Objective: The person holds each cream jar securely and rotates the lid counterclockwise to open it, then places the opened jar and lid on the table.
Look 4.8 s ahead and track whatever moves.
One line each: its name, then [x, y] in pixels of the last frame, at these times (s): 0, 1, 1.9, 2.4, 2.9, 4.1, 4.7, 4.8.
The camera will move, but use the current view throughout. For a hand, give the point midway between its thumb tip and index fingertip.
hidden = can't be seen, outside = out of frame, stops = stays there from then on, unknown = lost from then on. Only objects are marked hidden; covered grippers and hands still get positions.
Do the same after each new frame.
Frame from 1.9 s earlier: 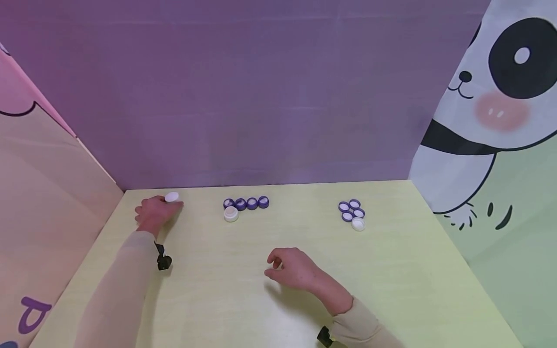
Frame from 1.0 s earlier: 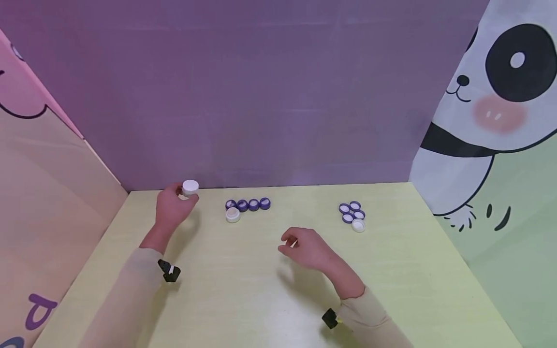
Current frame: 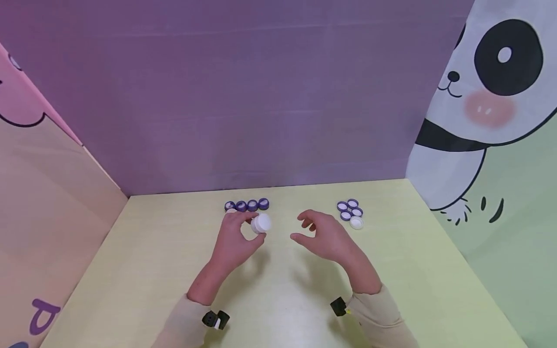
white cream jar: [259, 225] [283, 237] [277, 244] [274, 245] stops
white jar lid: [264, 222] [288, 235] [282, 241] [280, 242] [280, 240] [280, 244] stops
left hand: [254, 225] [277, 236] [272, 244] [269, 246] stops
right hand: [287, 227] [280, 237] [273, 244] [270, 244] [271, 235] [277, 241] [272, 244] [272, 242]

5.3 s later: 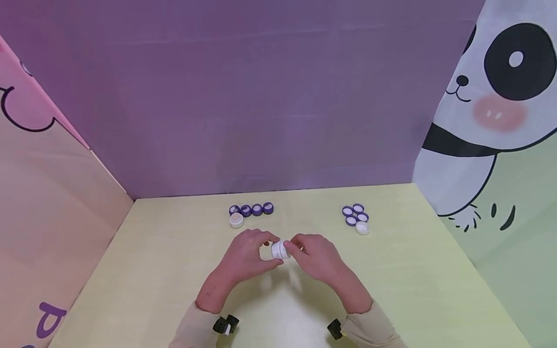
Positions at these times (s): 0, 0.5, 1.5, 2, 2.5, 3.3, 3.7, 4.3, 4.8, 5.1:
white jar lid: [284, 249] [286, 249] [302, 241] [329, 234] [354, 227] [372, 221] [378, 222] [373, 224] stops
right hand: [279, 245] [276, 250] [292, 240] [318, 233] [342, 225] [362, 220] stops

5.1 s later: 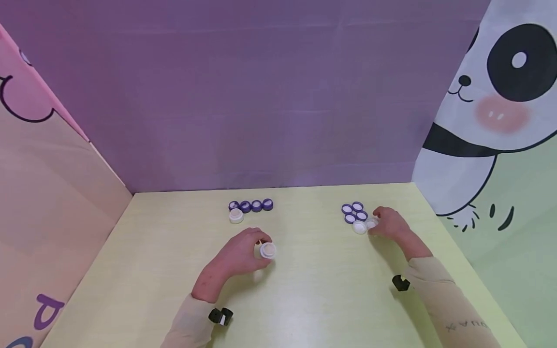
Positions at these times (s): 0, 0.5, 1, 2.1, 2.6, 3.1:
white cream jar: [268, 250] [259, 238] [256, 222] [249, 214] stops
left hand: [264, 250] [254, 238] [251, 223] [245, 213] [245, 212] [244, 207]
right hand: [362, 221] [347, 213] [328, 221] [315, 233] [312, 235] [306, 233]

